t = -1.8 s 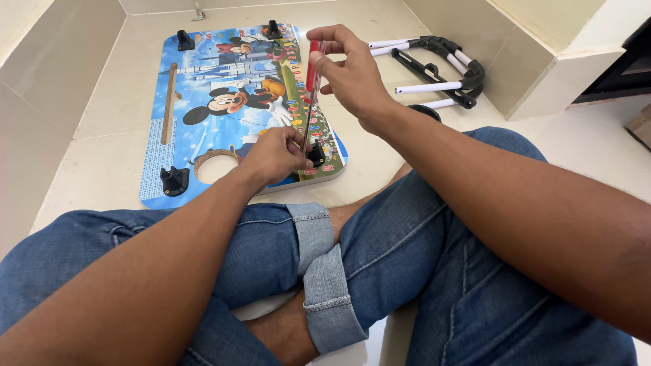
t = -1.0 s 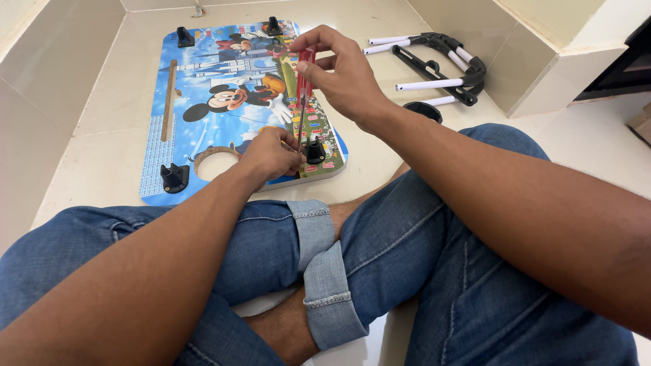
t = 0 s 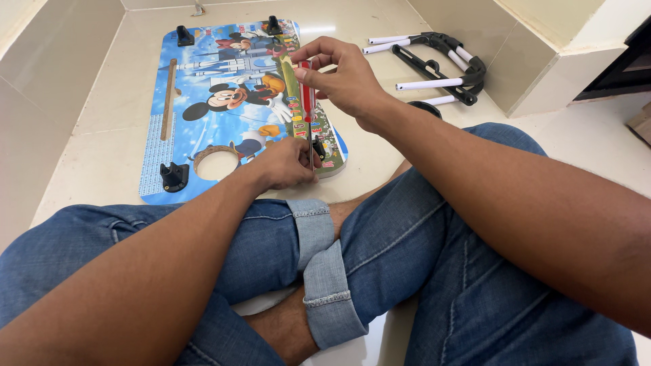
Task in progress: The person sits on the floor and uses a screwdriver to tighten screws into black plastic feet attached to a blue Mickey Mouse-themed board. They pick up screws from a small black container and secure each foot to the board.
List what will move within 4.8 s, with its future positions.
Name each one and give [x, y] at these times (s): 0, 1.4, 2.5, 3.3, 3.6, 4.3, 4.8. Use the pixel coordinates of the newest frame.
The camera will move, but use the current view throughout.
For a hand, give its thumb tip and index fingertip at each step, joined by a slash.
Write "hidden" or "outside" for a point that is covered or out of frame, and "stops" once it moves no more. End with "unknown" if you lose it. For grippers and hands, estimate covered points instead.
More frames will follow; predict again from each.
left hand: [314, 182]/[314, 169] [311, 169]/[312, 163] [305, 166]/[306, 158] [300, 161]/[305, 157] [301, 157]/[307, 151] [301, 150]/[309, 150] [304, 158]/[309, 143]
right hand: [298, 75]/[294, 64] [300, 61]/[286, 50] [298, 64]/[286, 53] [292, 72]/[285, 57] [290, 74]/[283, 58] stops

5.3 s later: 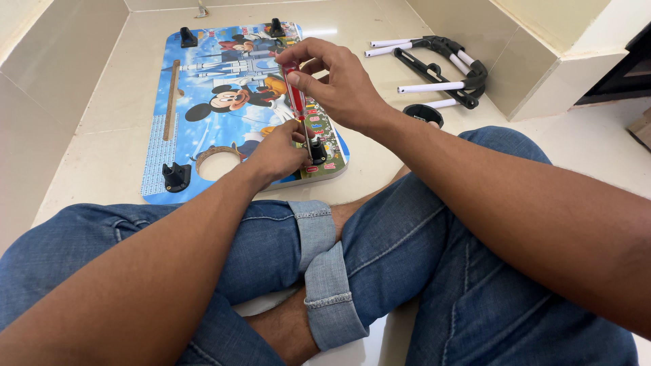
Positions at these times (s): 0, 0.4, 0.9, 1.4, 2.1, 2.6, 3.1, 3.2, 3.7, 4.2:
red-handled screwdriver: [301, 112] [307, 111] [309, 113] [303, 109] [313, 98] [306, 90] [280, 71] [278, 71] [280, 67] [286, 70]
left hand: [305, 160]/[309, 139] [305, 154]/[308, 145] [323, 113]/[297, 93] [304, 100]/[307, 101] [314, 124]/[308, 119] [305, 129]/[310, 135] [289, 112]/[298, 117] stops
right hand: [289, 79]/[282, 61] [289, 79]/[308, 60] [288, 82]/[322, 64] [307, 64]/[290, 52] [312, 50]/[321, 41] [312, 40]/[318, 35] [392, 120]/[403, 134] [405, 122]/[411, 133] [403, 131]/[398, 139] [403, 130]/[399, 136]

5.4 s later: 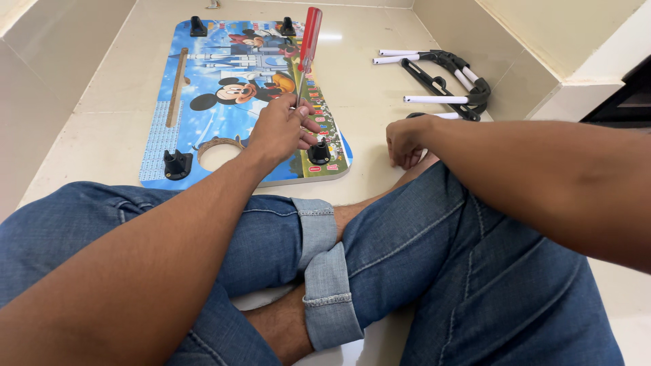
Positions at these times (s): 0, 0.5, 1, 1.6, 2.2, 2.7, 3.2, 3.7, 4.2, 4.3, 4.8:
red-handled screwdriver: [304, 69] [287, 77] [259, 94] [238, 85] [242, 86] [242, 84] [261, 87] [257, 97] stops
left hand: [304, 107]/[311, 112] [283, 107]/[299, 113] [278, 100]/[285, 104] [278, 96]/[275, 103] [281, 99]/[279, 103] [283, 101]/[281, 105] [300, 106]/[301, 104] [296, 106]/[295, 101] [299, 102]/[297, 106] [300, 101]/[296, 107] [300, 98]/[291, 109]
right hand: [399, 165]/[397, 163] [398, 160]/[404, 161] [383, 153]/[380, 153] [374, 153]/[376, 147] [380, 157]/[376, 153] [374, 152]/[373, 148] [321, 118]/[322, 107] [321, 119]/[324, 106] [322, 114]/[327, 104] [322, 116]/[325, 103] [318, 117]/[316, 98]

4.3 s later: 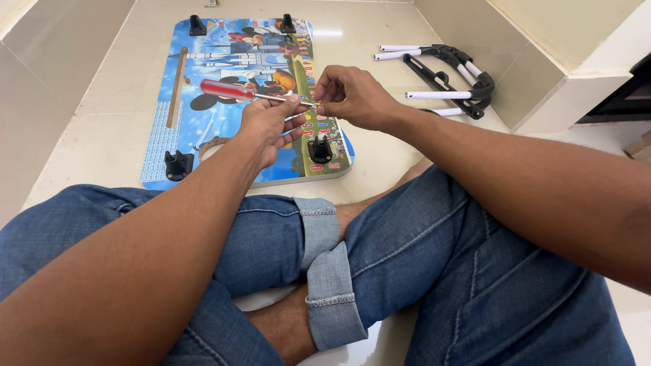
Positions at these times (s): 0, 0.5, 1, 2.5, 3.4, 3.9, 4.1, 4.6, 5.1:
red-handled screwdriver: [255, 95] [254, 91] [259, 90] [307, 100] [308, 108] [308, 108] [314, 108] [310, 105] [313, 102]
left hand: [296, 98]/[293, 104] [297, 95]/[288, 106] [301, 105]/[299, 100] [319, 142]/[312, 135] [317, 147]/[312, 143] [324, 148]/[312, 136] [332, 120]/[308, 107] [322, 118]/[317, 110] [321, 106]/[314, 100]
right hand: [319, 112]/[322, 100] [315, 113]/[313, 95] [314, 123]/[309, 102] [311, 102]/[308, 90] [310, 112]/[311, 97] [309, 101]/[302, 86] [310, 99]/[314, 91] [310, 109]/[306, 90] [314, 95]/[312, 79]

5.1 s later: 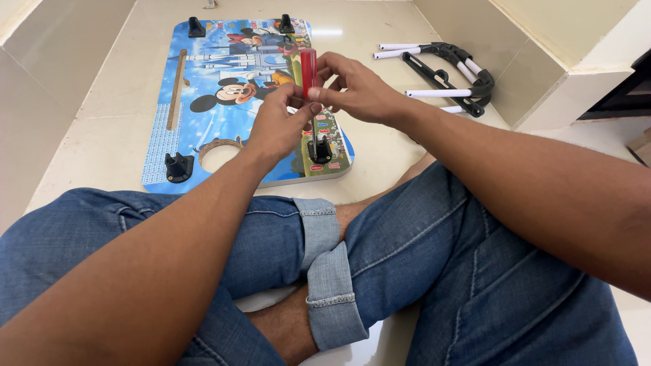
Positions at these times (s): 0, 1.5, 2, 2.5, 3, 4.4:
left hand: [319, 106]/[312, 99] [314, 95]/[300, 93] [311, 104]/[311, 95] [316, 108]/[305, 102] [321, 114]/[303, 103] [306, 121]/[272, 120]
right hand: [312, 94]/[310, 78] [301, 67]/[302, 60] [309, 70]/[304, 62] [314, 72]/[305, 56] [304, 72]/[310, 70] [319, 63]/[315, 60]

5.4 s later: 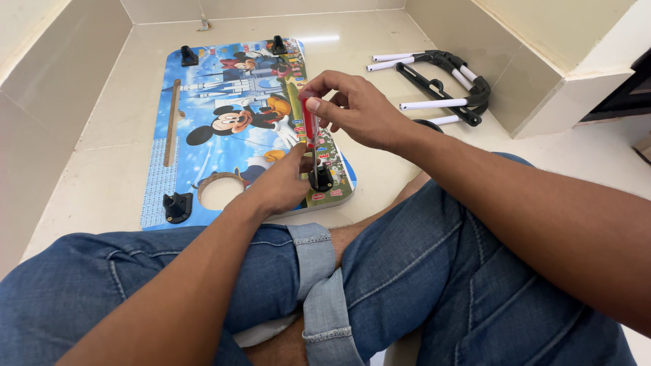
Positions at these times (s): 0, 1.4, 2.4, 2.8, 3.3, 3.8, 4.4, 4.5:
left hand: [306, 184]/[313, 145] [314, 136]/[317, 127] [287, 216]/[289, 162] [309, 186]/[303, 137] [304, 185]/[311, 149] [326, 140]/[305, 132] [317, 137]/[316, 127] [319, 137]/[318, 126]
right hand: [308, 103]/[304, 98] [309, 105]/[298, 104] [304, 114]/[315, 107] [304, 109]/[312, 105] [303, 113]/[310, 107] [300, 109]/[318, 101] [308, 100]/[295, 92] [310, 96]/[296, 92]

